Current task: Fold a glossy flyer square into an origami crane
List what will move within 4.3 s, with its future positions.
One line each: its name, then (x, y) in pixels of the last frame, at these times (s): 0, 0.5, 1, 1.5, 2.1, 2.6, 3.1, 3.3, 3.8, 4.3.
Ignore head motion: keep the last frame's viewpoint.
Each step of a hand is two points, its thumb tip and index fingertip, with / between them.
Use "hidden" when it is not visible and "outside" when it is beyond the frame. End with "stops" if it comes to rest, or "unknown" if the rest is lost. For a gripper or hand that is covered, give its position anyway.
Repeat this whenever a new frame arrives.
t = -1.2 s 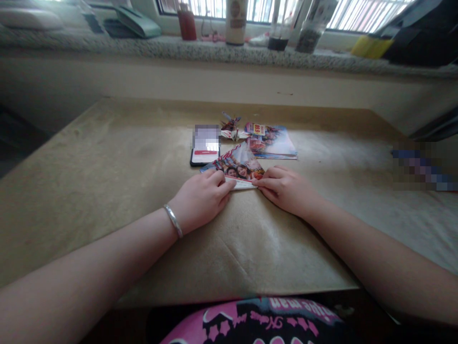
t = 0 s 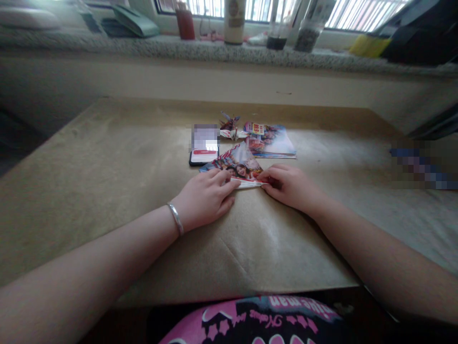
right hand: (265, 185)/(258, 183) (264, 187)/(253, 189) (271, 189)/(262, 191) (279, 188)/(270, 190) (280, 185)/(272, 187) (267, 192)/(257, 192) (263, 193)/(249, 193) (259, 194)/(244, 192) (258, 194)/(240, 192) (260, 193)/(245, 193)

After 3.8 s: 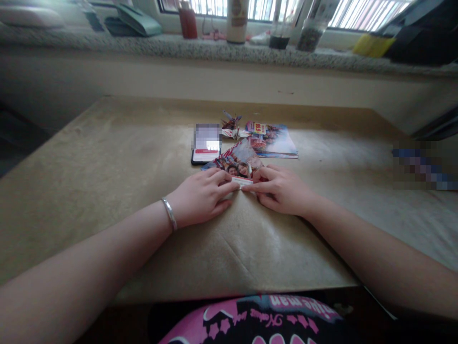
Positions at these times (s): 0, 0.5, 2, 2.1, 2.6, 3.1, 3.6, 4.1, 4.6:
left hand: (232, 202)/(239, 189) (232, 203)/(243, 189) (213, 194)/(224, 198) (211, 193)/(223, 198) (209, 195)/(220, 199) (208, 195)/(220, 201) (206, 195)/(218, 200) (205, 196)/(216, 201) (222, 192)/(227, 188)
right hand: (259, 193)/(242, 191) (261, 192)/(247, 191) (265, 192)/(250, 193) (266, 192)/(249, 192) (263, 195)/(247, 192) (261, 197)/(246, 192) (278, 188)/(264, 191) (287, 183)/(278, 190) (284, 176)/(271, 176)

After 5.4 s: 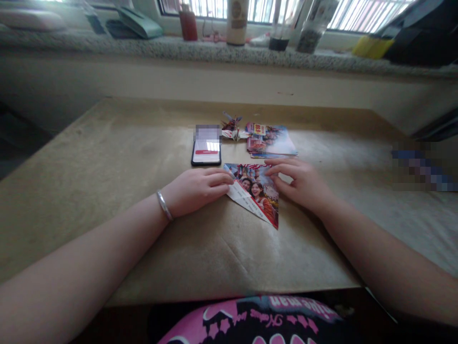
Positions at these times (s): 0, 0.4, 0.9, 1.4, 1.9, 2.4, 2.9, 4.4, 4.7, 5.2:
glossy printed flyer square: (256, 187) (254, 198) (255, 175) (251, 179) (248, 176) (249, 176) (256, 181) (262, 178) (265, 174) (256, 173)
left hand: (226, 191)/(227, 192) (224, 188)/(225, 189) (226, 192)/(237, 188) (231, 200)/(236, 192) (229, 192)/(230, 188) (231, 193)/(233, 189) (230, 193)/(233, 191) (232, 197)/(241, 189) (232, 199)/(244, 191) (232, 198)/(244, 191)
right hand: (274, 177)/(266, 177) (272, 184)/(270, 184) (280, 169)/(288, 163) (270, 185)/(269, 182) (263, 190)/(259, 188) (261, 196)/(258, 198) (266, 188)/(274, 195) (272, 179)/(276, 182) (275, 171)/(276, 169) (253, 182)/(257, 185)

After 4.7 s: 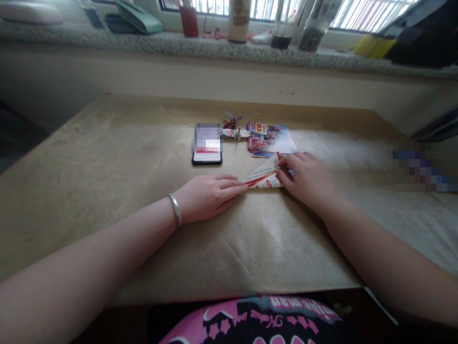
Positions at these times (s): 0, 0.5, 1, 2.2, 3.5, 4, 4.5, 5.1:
glossy printed flyer square: (268, 174) (260, 173) stops
left hand: (235, 199)/(247, 191) (235, 198)/(247, 191) (238, 197)/(246, 189) (236, 195)/(244, 190) (228, 191)/(236, 193) (234, 198)/(247, 189) (237, 199)/(245, 189) (234, 194)/(244, 184)
right hand: (278, 171)/(280, 169) (256, 182)/(260, 185) (257, 180)/(262, 182) (257, 180)/(261, 182) (259, 182)/(265, 184) (259, 181)/(264, 183) (260, 178)/(266, 181) (261, 176)/(264, 178)

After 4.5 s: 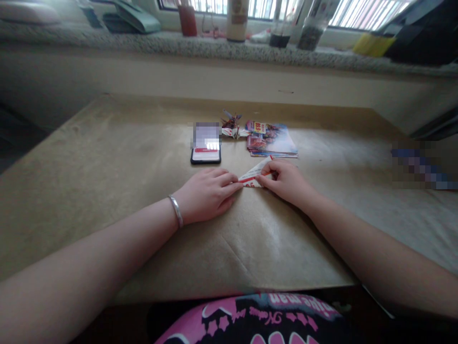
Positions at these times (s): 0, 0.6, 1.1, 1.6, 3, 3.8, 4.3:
right hand: (257, 177)/(264, 180) (259, 175)/(262, 177) (263, 176)/(268, 176) (263, 175)/(271, 177) (253, 187)/(244, 184) (255, 188)/(248, 185) (261, 184)/(249, 185)

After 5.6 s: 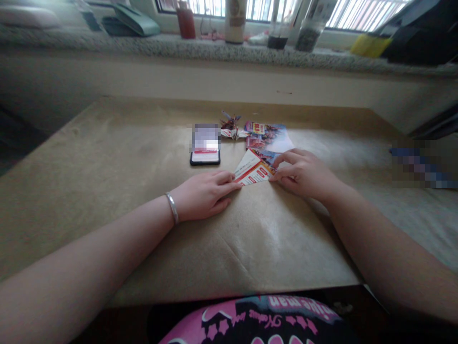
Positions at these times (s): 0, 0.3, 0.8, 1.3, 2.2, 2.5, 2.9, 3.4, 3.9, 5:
left hand: (230, 199)/(242, 187) (230, 199)/(241, 188) (230, 197)/(241, 187) (235, 196)/(244, 187) (221, 194)/(234, 192) (218, 193)/(231, 193) (213, 194)/(223, 197) (218, 194)/(225, 196) stops
right hand: (279, 176)/(271, 181) (284, 175)/(275, 179) (285, 174)/(279, 178) (261, 186)/(247, 185) (263, 186)/(247, 185) (263, 187)/(247, 185) (259, 190)/(241, 186) (260, 189)/(246, 186) (278, 184)/(263, 184) (277, 172)/(271, 171)

